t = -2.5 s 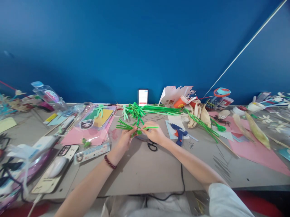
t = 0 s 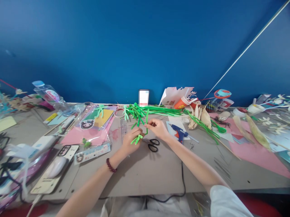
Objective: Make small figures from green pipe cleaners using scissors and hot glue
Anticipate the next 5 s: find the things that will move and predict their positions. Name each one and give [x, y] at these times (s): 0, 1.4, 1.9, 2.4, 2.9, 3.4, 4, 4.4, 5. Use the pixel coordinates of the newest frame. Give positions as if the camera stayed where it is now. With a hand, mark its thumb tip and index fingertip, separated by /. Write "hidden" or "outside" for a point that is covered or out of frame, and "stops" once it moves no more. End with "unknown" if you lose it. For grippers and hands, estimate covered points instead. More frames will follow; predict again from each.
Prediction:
green pipe cleaner figure: [139, 137] [135, 131] [134, 130] [135, 132] [132, 128] [135, 134] [134, 130] stops
left hand: [142, 136]/[144, 137] [140, 131]/[139, 132] [139, 130]/[138, 132] [141, 132]/[140, 133] [137, 128]/[136, 129] [141, 132]/[141, 134] [140, 131]/[140, 132] [140, 130]/[139, 131] [141, 131]/[140, 133]
right hand: [144, 125]/[149, 127] [146, 122]/[150, 126] [142, 130]/[145, 134] [146, 122]/[151, 126] [144, 129]/[146, 131] [146, 123]/[148, 126] [147, 122]/[148, 126] [145, 125]/[142, 125] [144, 127]/[145, 130]

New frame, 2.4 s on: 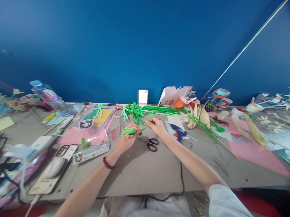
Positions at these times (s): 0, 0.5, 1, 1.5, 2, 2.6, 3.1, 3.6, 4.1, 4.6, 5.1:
green pipe cleaner figure: [134, 131] [131, 128] [134, 134] [133, 130] [133, 130] [133, 130] [133, 131] [134, 134] [130, 131] [127, 130] [128, 127]
left hand: [139, 131]/[139, 133] [136, 127]/[135, 128] [139, 132]/[140, 134] [139, 130]/[138, 131] [139, 129]/[138, 131] [140, 131]/[139, 132] [141, 132]/[141, 132] [143, 133]/[142, 134] [140, 131]/[138, 130] [133, 125]/[132, 126] [130, 123]/[131, 123]
right hand: [145, 121]/[150, 125] [143, 128]/[144, 131] [145, 123]/[147, 125] [145, 122]/[147, 126] [144, 125]/[141, 124] [143, 127]/[144, 130] [144, 127]/[143, 128] [142, 130]/[145, 134] [144, 126]/[145, 131] [150, 143]/[152, 142] [158, 142]/[157, 141]

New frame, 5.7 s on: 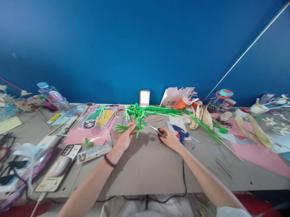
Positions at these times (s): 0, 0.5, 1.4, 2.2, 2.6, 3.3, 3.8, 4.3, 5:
green pipe cleaner figure: [133, 128] [140, 134] [143, 138] [143, 137] [143, 131] [150, 135] [148, 141] [148, 141] [144, 136]
black-handled scissors: [159, 133] [156, 134] [155, 136] [158, 134] [160, 132] [165, 130] [159, 137] [159, 137] [160, 134]
left hand: [135, 126]/[135, 124] [144, 133]/[142, 132] [148, 136]/[146, 135] [145, 134]/[145, 133] [144, 132]/[144, 128] [146, 134]/[150, 132] [151, 138]/[151, 138] [151, 137]/[149, 140] [145, 133]/[143, 132]
right hand: [157, 137]/[159, 133] [155, 139]/[157, 135] [157, 141]/[159, 142] [156, 137]/[159, 141] [154, 136]/[156, 137] [158, 134]/[160, 132] [154, 139]/[154, 139] [154, 139]/[154, 139] [154, 138]/[153, 137]

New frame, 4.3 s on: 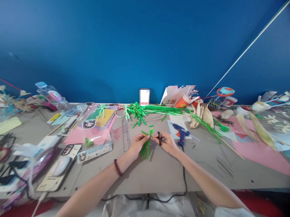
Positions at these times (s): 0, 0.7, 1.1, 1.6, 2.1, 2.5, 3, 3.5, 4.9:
green pipe cleaner figure: [148, 140] [144, 135] [146, 137] [150, 141] [154, 138] [154, 138] [152, 140] [154, 138] [140, 128]
left hand: [151, 136]/[149, 139] [145, 132]/[144, 131] [148, 134]/[146, 134] [153, 140]/[151, 143] [155, 140]/[154, 146] [153, 139]/[153, 145] [152, 140]/[149, 145] [153, 139]/[149, 145] [142, 129]/[144, 131]
right hand: [154, 138]/[154, 138] [154, 137]/[153, 136] [154, 137]/[154, 131] [155, 138]/[155, 134] [154, 138]/[154, 133] [153, 139]/[152, 139] [154, 140]/[154, 140] [153, 141]/[153, 139] [157, 134]/[161, 139]

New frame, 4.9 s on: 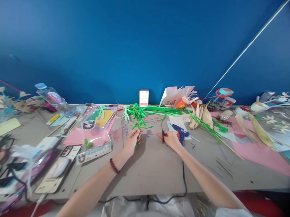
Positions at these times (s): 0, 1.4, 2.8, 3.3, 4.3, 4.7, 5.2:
green pipe cleaner figure: [139, 129] [134, 124] [138, 129] stops
black-handled scissors: [163, 133] [149, 144] stops
left hand: [142, 130]/[143, 132] [136, 127]/[137, 130] [138, 128]/[138, 129] [140, 128]/[139, 128] [137, 128]/[136, 130] [138, 128]/[138, 129] [138, 127]/[139, 130]
right hand: [157, 135]/[160, 140] [155, 143]/[149, 141] [148, 128]/[145, 129] [148, 128]/[146, 129] stops

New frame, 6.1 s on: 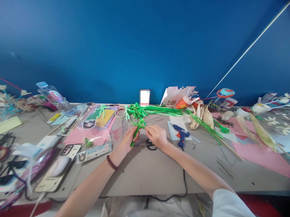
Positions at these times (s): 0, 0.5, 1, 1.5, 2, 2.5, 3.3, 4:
green pipe cleaner figure: [138, 129] [137, 130] [138, 130] [138, 130] [139, 131] [141, 132] [148, 140] [141, 133]
left hand: [138, 126]/[136, 135] [139, 127]/[137, 132] [140, 127]/[137, 132] [139, 127]/[137, 132] [140, 128]/[138, 132] [142, 129]/[140, 134] [149, 140]/[146, 144] [142, 132]/[139, 137]
right hand: [148, 130]/[145, 130] [146, 132]/[144, 131] [146, 132]/[144, 132] [146, 131]/[143, 130] [147, 130]/[144, 130] [145, 129]/[143, 131] [147, 130]/[148, 132] [145, 133]/[146, 137]

